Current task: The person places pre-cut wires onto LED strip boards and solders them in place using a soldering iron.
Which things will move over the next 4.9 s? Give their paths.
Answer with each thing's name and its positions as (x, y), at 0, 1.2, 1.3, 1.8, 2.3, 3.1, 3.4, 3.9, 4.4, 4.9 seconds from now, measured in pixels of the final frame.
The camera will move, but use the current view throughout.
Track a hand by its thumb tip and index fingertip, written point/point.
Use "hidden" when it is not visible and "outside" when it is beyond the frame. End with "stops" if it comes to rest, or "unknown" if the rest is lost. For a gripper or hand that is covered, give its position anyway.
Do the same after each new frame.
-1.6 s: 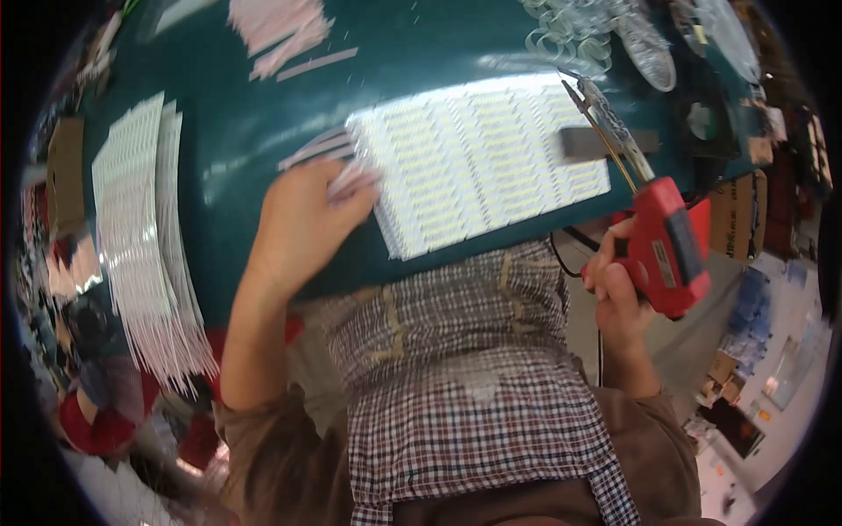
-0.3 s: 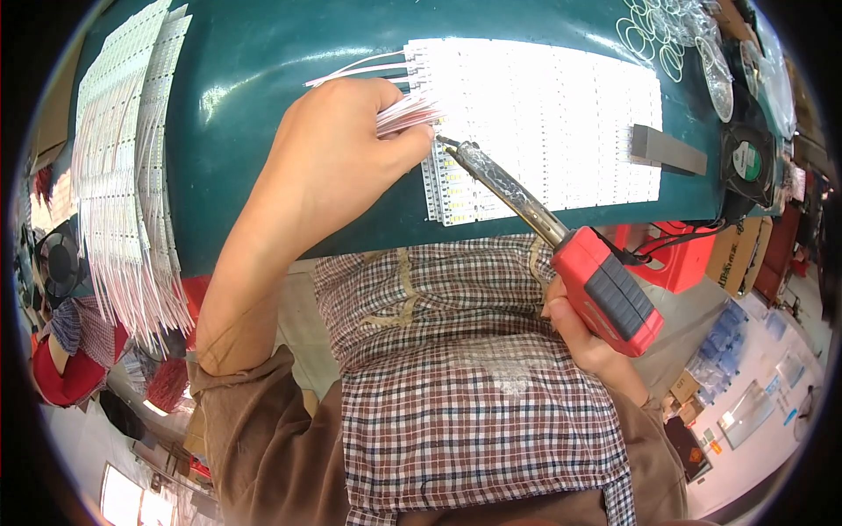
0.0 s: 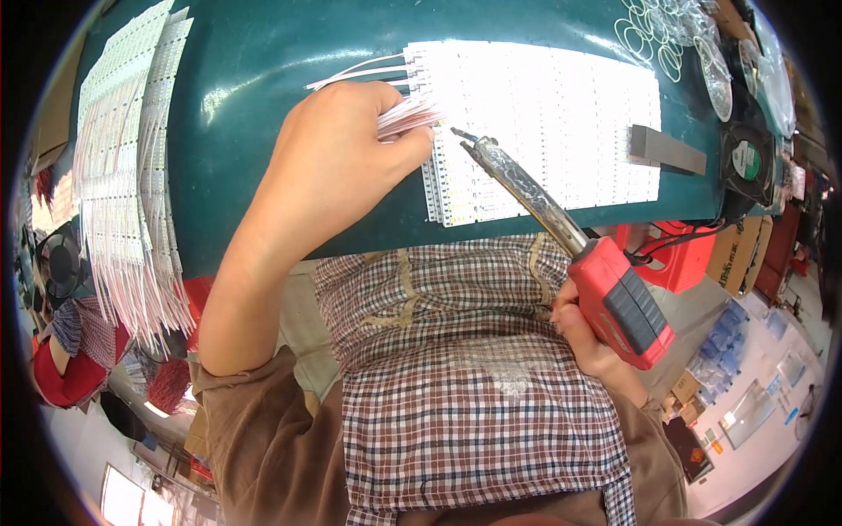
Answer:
red soldering gun: (595, 267) (619, 274) (618, 275) (614, 272) (583, 264) (586, 267) (583, 268) (608, 276) (617, 276) (596, 284)
handful of pink and white wires: (404, 117) (372, 112) (372, 114) (379, 120) (393, 134) (397, 129) (399, 132) (402, 130) (295, 74) (396, 151)
left hand: (415, 133)/(388, 138) (396, 140)/(388, 138) (402, 132)/(396, 131) (407, 138)/(396, 140) (418, 145)/(391, 155) (418, 145)/(401, 146) (416, 149)/(393, 154) (416, 150)/(389, 154) (340, 81)/(338, 83) (420, 164)/(384, 181)
right hand: (548, 313)/(554, 296) (565, 318)/(566, 301) (564, 320)/(565, 302) (558, 322)/(561, 302) (543, 316)/(550, 292) (547, 318)/(553, 296) (544, 320)/(550, 297) (556, 321)/(558, 307) (561, 320)/(565, 307) (552, 330)/(561, 310)

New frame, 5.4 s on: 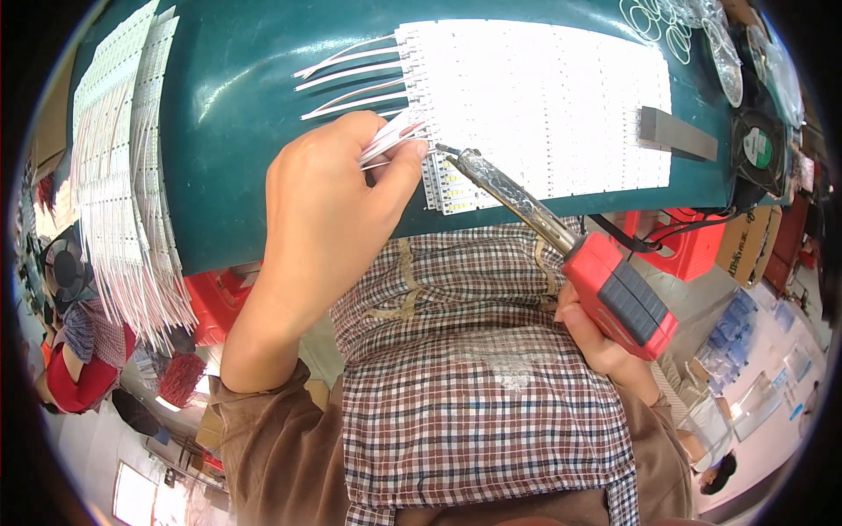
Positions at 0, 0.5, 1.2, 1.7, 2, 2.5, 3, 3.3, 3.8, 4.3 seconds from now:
red soldering gun: (589, 260) (598, 270) (599, 273) (615, 273) (627, 275) (611, 277) (591, 273) (588, 271) (606, 278) (601, 278)
handful of pink and white wires: (389, 138) (389, 136) (390, 140) (372, 131) (263, 102) (388, 157) (391, 156) (390, 156) (393, 153) (396, 147)
left hand: (411, 150)/(381, 167) (405, 152)/(381, 165) (408, 154)/(382, 169) (385, 138)/(377, 143) (304, 93)/(304, 104) (410, 164)/(389, 175) (415, 165)/(396, 166) (412, 169)/(396, 169) (413, 164)/(401, 162) (423, 166)/(413, 158)
right hand: (551, 315)/(556, 294) (557, 319)/(563, 302) (556, 320)/(560, 301) (561, 320)/(565, 305) (570, 319)/(572, 303) (562, 326)/(565, 309) (552, 324)/(559, 305) (550, 324)/(557, 304) (559, 329)/(564, 310) (557, 330)/(563, 311)

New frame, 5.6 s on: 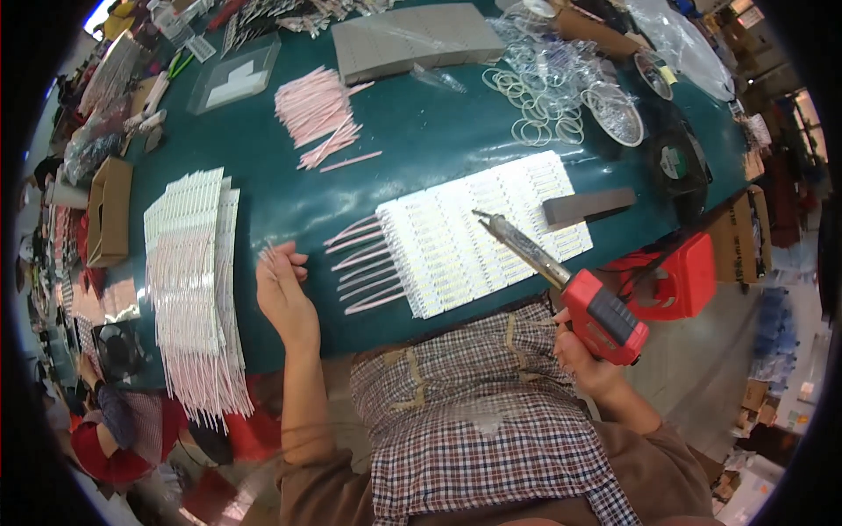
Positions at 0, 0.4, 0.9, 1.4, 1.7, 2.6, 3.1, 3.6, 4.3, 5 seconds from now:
red soldering gun: (579, 289) (587, 303) (571, 327) (558, 330) (557, 331) (559, 341) (570, 334) (572, 335) (561, 343) (560, 342)
handful of pink and white wires: (272, 256) (304, 244) (387, 285) (397, 282) (398, 281) (401, 282) (393, 279) (377, 282) (395, 293) (396, 296)
left hand: (270, 254)/(284, 244) (335, 239)/(336, 240) (405, 284)/(393, 296) (412, 288)/(400, 294) (411, 288)/(399, 297) (412, 290)/(398, 298) (404, 282)/(403, 290) (389, 280)/(389, 282) (412, 303)/(400, 299) (411, 305)/(402, 302)
right hand: (556, 340)/(557, 314) (561, 349)/(560, 326) (546, 379)/(545, 355) (536, 381)/(537, 371) (535, 382)/(537, 372) (542, 388)/(541, 373) (543, 383)/(543, 370) (545, 380)/(546, 370) (540, 388)/(542, 375) (537, 391)/(537, 376)

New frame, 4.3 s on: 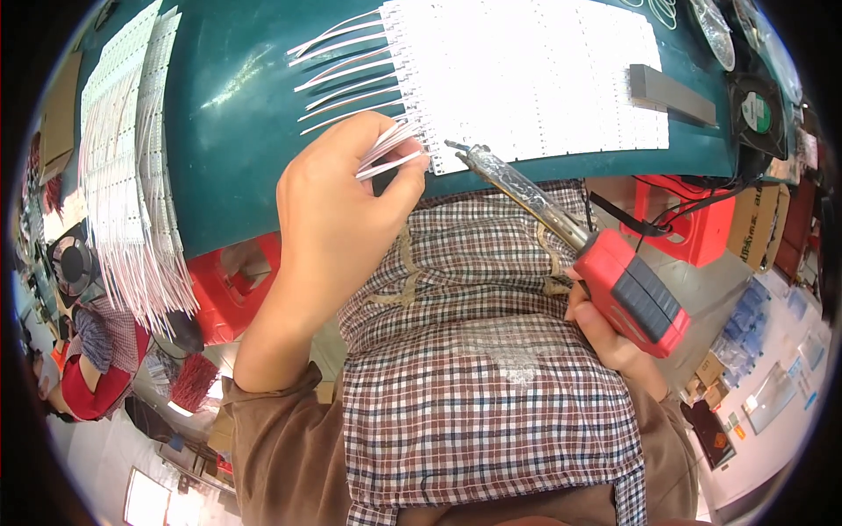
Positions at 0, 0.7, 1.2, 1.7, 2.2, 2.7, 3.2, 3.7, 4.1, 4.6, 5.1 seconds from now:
red soldering gun: (601, 258) (600, 255) (599, 259) (594, 262) (597, 259) (615, 258) (616, 251) (615, 247) (617, 248) (601, 261) (590, 253)
handful of pink and white wires: (387, 145) (387, 150) (389, 147) (393, 150) (401, 156) (401, 152) (307, 95) (325, 114) (334, 113) (397, 169) (404, 168)
left hand: (412, 162)/(394, 153) (409, 165)/(396, 159) (416, 166)/(406, 153) (414, 168)/(405, 156) (413, 172)/(406, 155) (412, 168)/(401, 152) (332, 100)/(344, 107) (356, 115)/(357, 114) (363, 134)/(353, 129) (415, 179)/(401, 173) (419, 178)/(399, 181)

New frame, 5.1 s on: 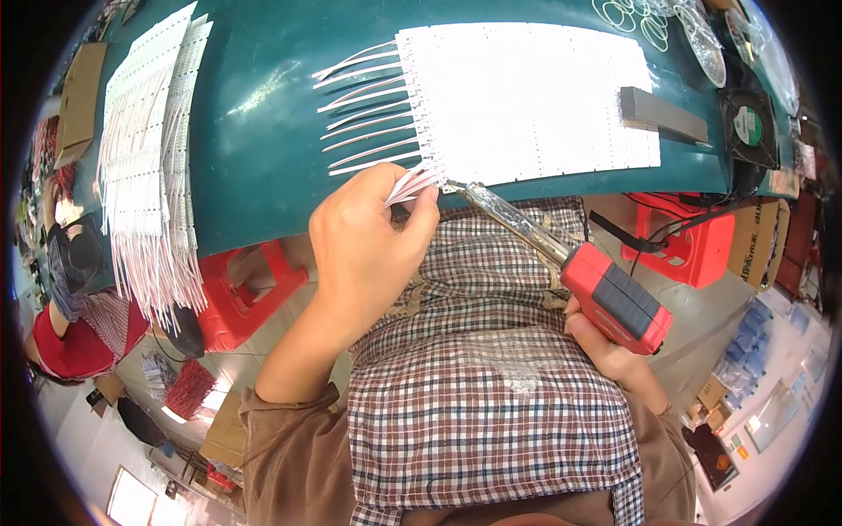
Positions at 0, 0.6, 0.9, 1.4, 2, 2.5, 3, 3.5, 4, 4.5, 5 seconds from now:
red soldering gun: (585, 268) (600, 277) (596, 279) (585, 276) (606, 273) (662, 228) (696, 214) (694, 203) (690, 201) (690, 196) (668, 208)
handful of pink and white wires: (412, 184) (412, 183) (409, 183) (412, 183) (411, 182) (262, 20) (243, 7) outside outside (239, 16) outside
left hand: (425, 194)/(406, 196) (427, 194)/(410, 195) (428, 194)/(411, 195) (428, 195)/(412, 193) (425, 191)/(410, 189) (271, 25)/(279, 38) outside outside outside outside outside
right hand: (558, 324)/(562, 305) (564, 326)/(569, 306) (566, 329)/(573, 309) (561, 329)/(566, 309) (570, 321)/(576, 304) (621, 272)/(623, 245) (653, 250)/(658, 223) (655, 245)/(661, 215) (651, 243)/(655, 217) (650, 241)/(654, 215) (630, 262)/(633, 227)

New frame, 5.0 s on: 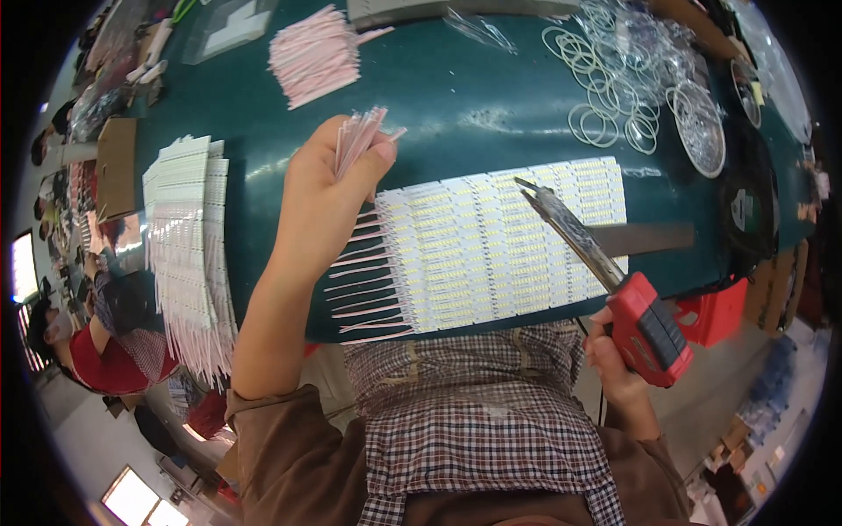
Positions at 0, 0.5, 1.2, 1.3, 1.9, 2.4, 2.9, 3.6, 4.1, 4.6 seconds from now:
red soldering gun: (629, 296) (599, 295) (597, 299) (607, 302) (603, 298) (610, 303) (605, 306) (616, 299) stops
handful of pink and white wires: (358, 139) (442, 179) (447, 182) (448, 181) (449, 176) (449, 175) (448, 176) (440, 168) (406, 154) (422, 165)
left hand: (382, 144)/(383, 149) (454, 197)/(431, 200) (453, 200)/(431, 205) (454, 198)/(431, 204) (453, 197)/(433, 202) (455, 195)/(434, 200) (453, 199)/(436, 201) (443, 180)/(433, 180) (424, 175)/(413, 170) (441, 183)/(423, 184)
right hand: (590, 340)/(598, 312) (561, 349)/(564, 327) (560, 350)/(563, 327) (565, 351)/(567, 331) (561, 349)/(564, 332) (564, 355)/(567, 339) (562, 355)/(566, 337) (572, 347)/(578, 325) (574, 350)/(580, 322) (568, 351)/(570, 326)

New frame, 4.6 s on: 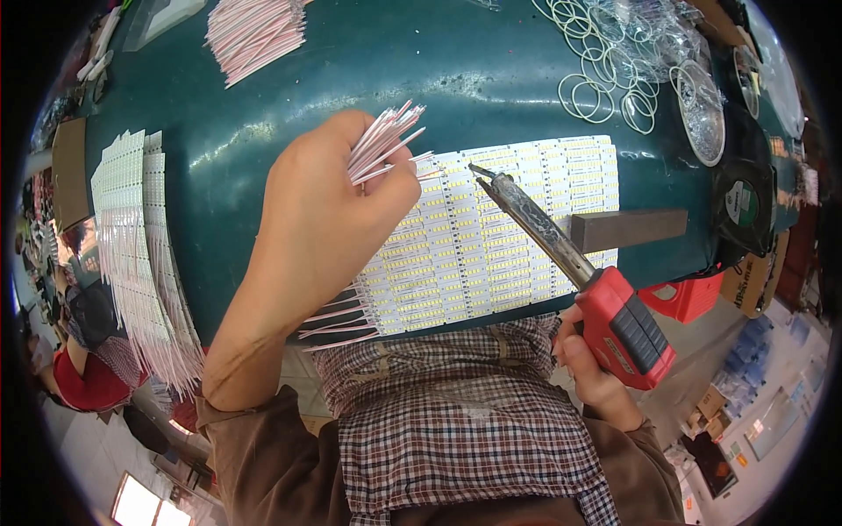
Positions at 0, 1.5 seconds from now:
red soldering gun: (601, 293) (583, 299)
handful of pink and white wires: (382, 141) (413, 173)
left hand: (404, 162)/(382, 163) (423, 192)/(407, 184)

